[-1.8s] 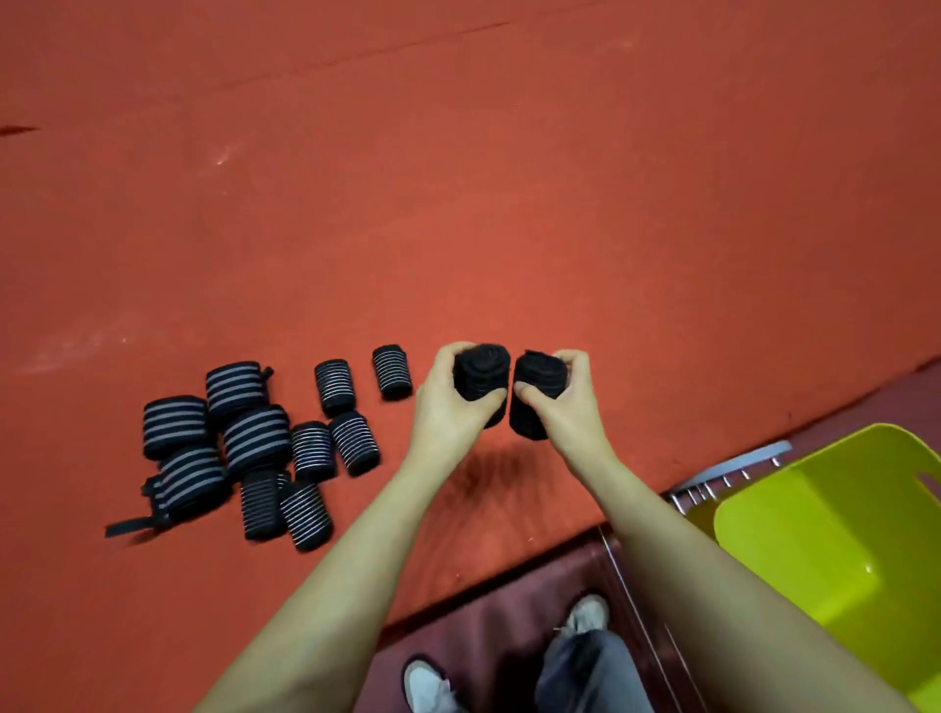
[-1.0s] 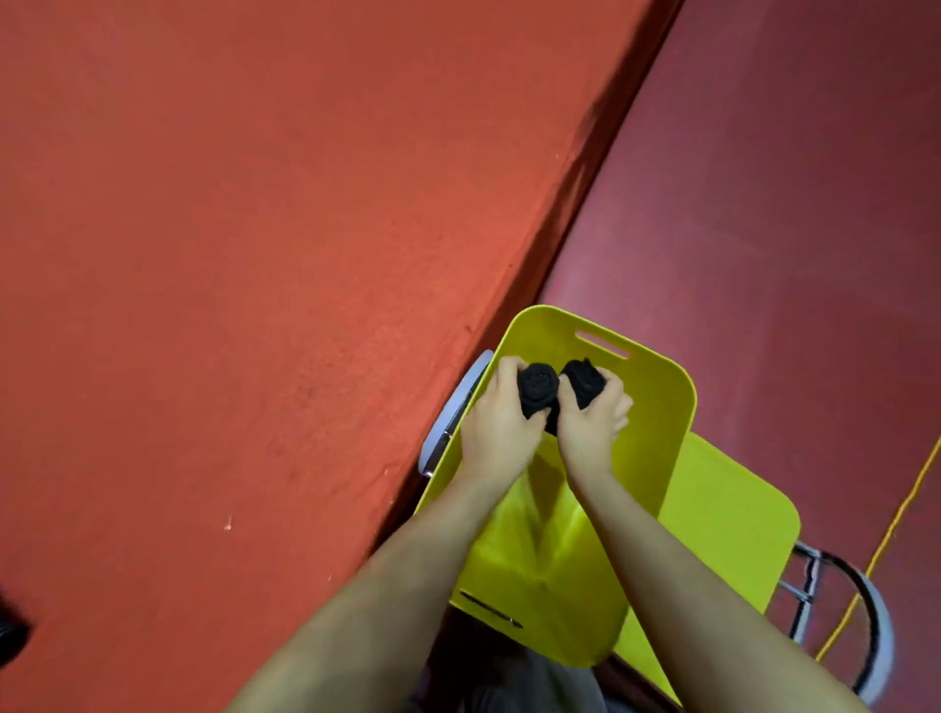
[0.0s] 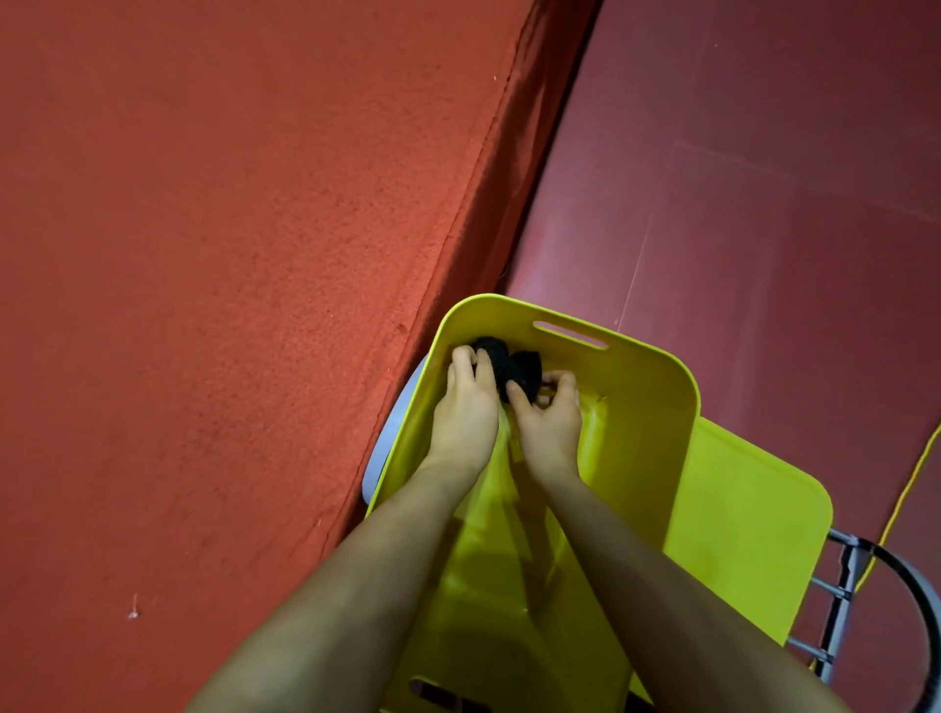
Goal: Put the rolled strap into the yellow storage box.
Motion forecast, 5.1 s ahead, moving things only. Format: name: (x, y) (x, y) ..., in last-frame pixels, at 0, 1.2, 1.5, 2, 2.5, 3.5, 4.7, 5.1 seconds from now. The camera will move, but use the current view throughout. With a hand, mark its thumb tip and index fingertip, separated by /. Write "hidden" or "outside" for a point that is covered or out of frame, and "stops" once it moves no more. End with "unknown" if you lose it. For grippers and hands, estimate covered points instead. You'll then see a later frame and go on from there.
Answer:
small thin-striped rolled strap: outside outside outside outside outside (66, 651) (565, 393) (564, 385)
small thin-striped rolled strap: outside outside outside outside outside (135, 640) (604, 412) (602, 396)
left hand: (483, 382)/(477, 342) (99, 535)/(121, 499) outside outside outside outside (558, 420)/(553, 396) (555, 401)/(541, 383)
right hand: (511, 383)/(535, 377) (205, 503)/(178, 505) outside outside outside outside/(47, 698) (580, 421)/(604, 428) (590, 416)/(606, 413)

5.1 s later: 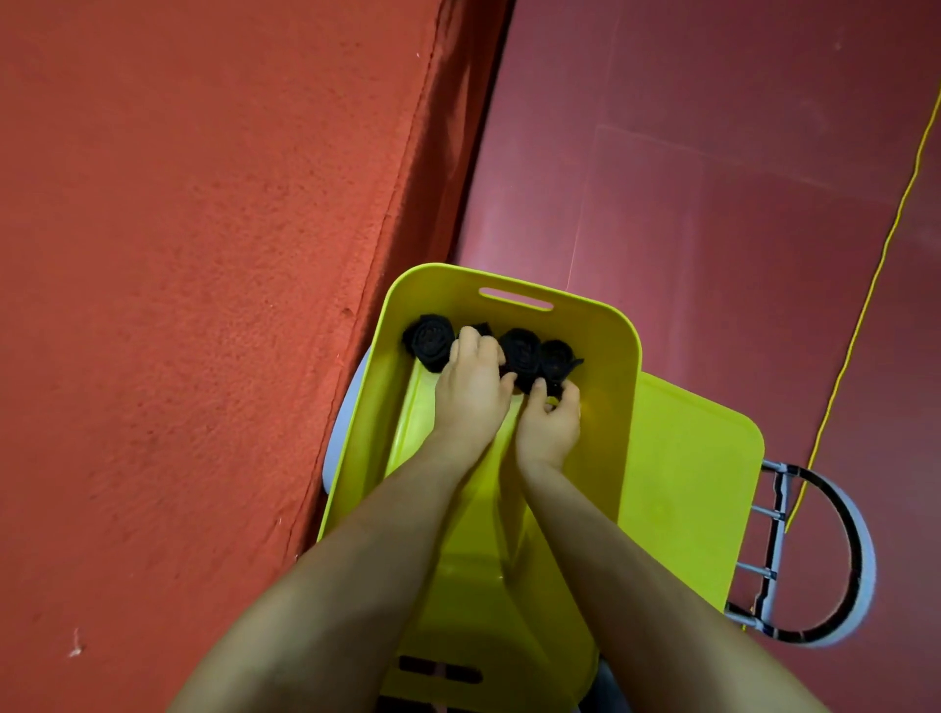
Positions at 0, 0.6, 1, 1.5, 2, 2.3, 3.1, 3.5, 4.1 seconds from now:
small thin-striped rolled strap: outside outside outside outside outside outside outside outside (261, 511)
small thin-striped rolled strap: outside outside outside outside outside outside outside outside (313, 569)
left hand: (510, 369)/(495, 353) (489, 376)/(488, 335) (409, 378)/(424, 354) outside outside outside outside outside (241, 601)/(232, 518)
right hand: (545, 381)/(560, 378) (536, 392)/(557, 378) (512, 405)/(509, 384) (86, 629)/(30, 638) outside outside outside outside (292, 555)/(335, 485)

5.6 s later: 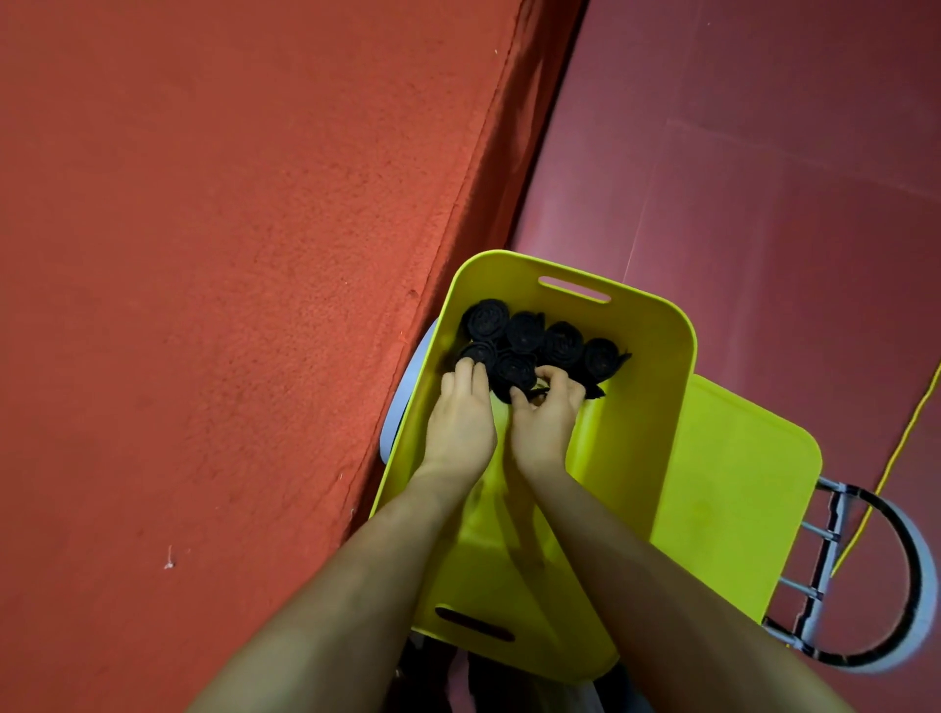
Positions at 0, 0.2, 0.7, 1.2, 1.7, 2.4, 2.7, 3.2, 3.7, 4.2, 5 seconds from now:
small thin-striped rolled strap: outside outside outside outside outside outside outside outside outside (261, 468) (547, 408)
small thin-striped rolled strap: outside outside outside outside outside outside outside outside outside (334, 483) (586, 414)
left hand: (475, 404)/(475, 360) (476, 407)/(476, 353) (459, 396)/(466, 360) (172, 485)/(192, 456) outside outside outside outside outside (256, 519)/(252, 444) (541, 430)/(535, 395)
right hand: (512, 391)/(528, 374) (510, 393)/(528, 373) (527, 404)/(531, 384) (326, 452)/(304, 439) outside outside outside outside outside (304, 497)/(342, 439) (567, 420)/(600, 414)

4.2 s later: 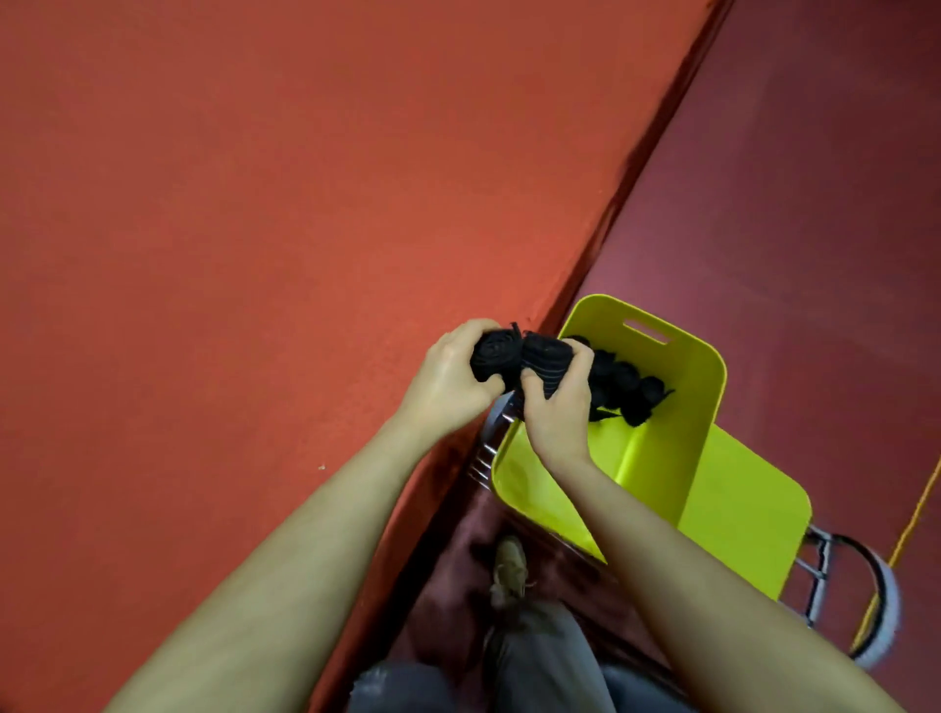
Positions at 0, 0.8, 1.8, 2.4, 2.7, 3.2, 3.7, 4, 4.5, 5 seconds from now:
small thin-striped rolled strap: (497, 356) (619, 409) (627, 403) (623, 411) stops
small thin-striped rolled strap: (545, 365) (647, 417) stops
left hand: (491, 381)/(502, 338) (614, 422)/(611, 399) (619, 411)/(621, 397) (595, 370)/(599, 357) (518, 337)/(525, 330) (153, 496)/(169, 478) outside outside outside outside
right hand: (524, 372)/(547, 348) (633, 418)/(657, 419) (638, 423)/(653, 412) (639, 400)/(639, 390) (571, 369)/(561, 361) (273, 458)/(255, 454) outside outside outside outside

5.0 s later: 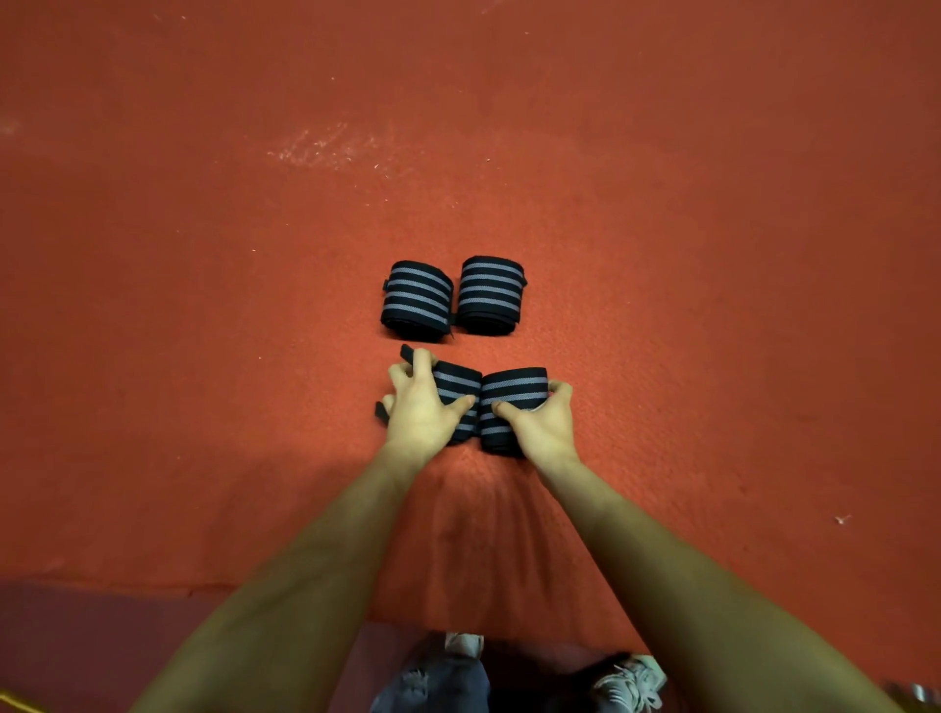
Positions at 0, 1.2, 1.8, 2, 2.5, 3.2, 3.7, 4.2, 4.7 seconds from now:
large grey-striped rolled strap: (453, 401) outside outside outside outside outside outside outside outside
large grey-striped rolled strap: (512, 407) outside outside outside outside outside outside outside outside
left hand: (472, 392)/(439, 363) outside outside outside outside outside outside outside outside
right hand: (496, 402)/(537, 382) outside outside outside outside outside outside outside outside

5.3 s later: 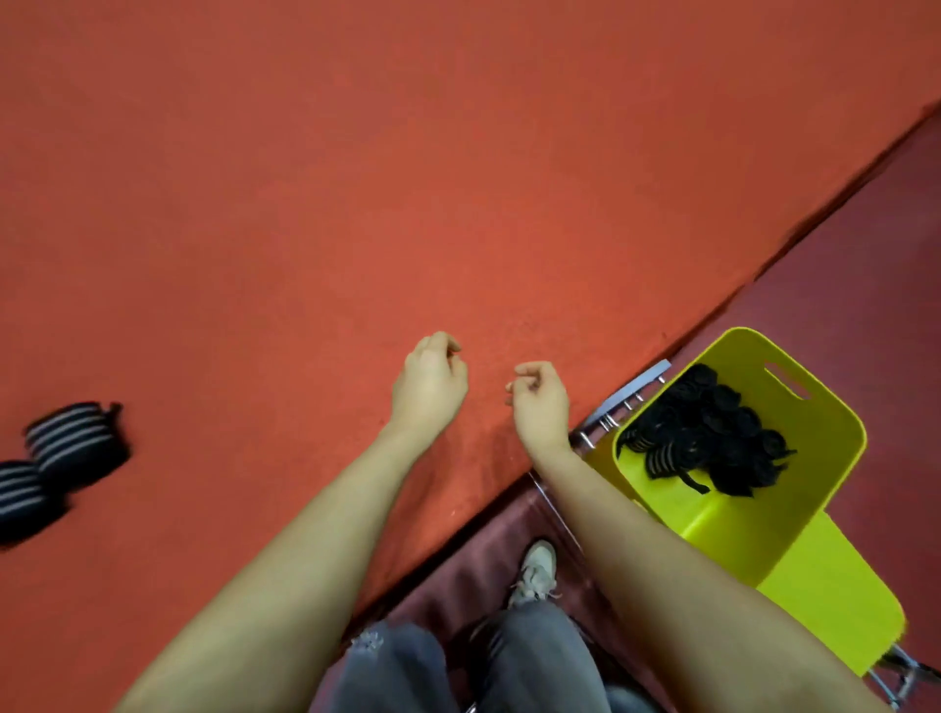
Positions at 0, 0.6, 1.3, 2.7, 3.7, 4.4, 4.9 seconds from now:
large grey-striped rolled strap: (25, 500) (25, 500) (32, 497) (476, 363) (654, 478) (619, 466) (636, 470)
large grey-striped rolled strap: (77, 444) (77, 444) (73, 454) (529, 392) (691, 501) (655, 497) (652, 507)
left hand: (451, 359)/(455, 348) (15, 452)/(23, 441) (6, 486)/outside (484, 390)/(452, 356) (662, 484)/(668, 447) (636, 480)/(629, 447) (632, 468)/(681, 460)
right hand: (521, 387)/(510, 374) (145, 424)/(118, 426) (34, 464)/(72, 425) (508, 392)/(552, 376) (680, 491)/(714, 499) (652, 484)/(682, 496) (651, 497)/(682, 503)

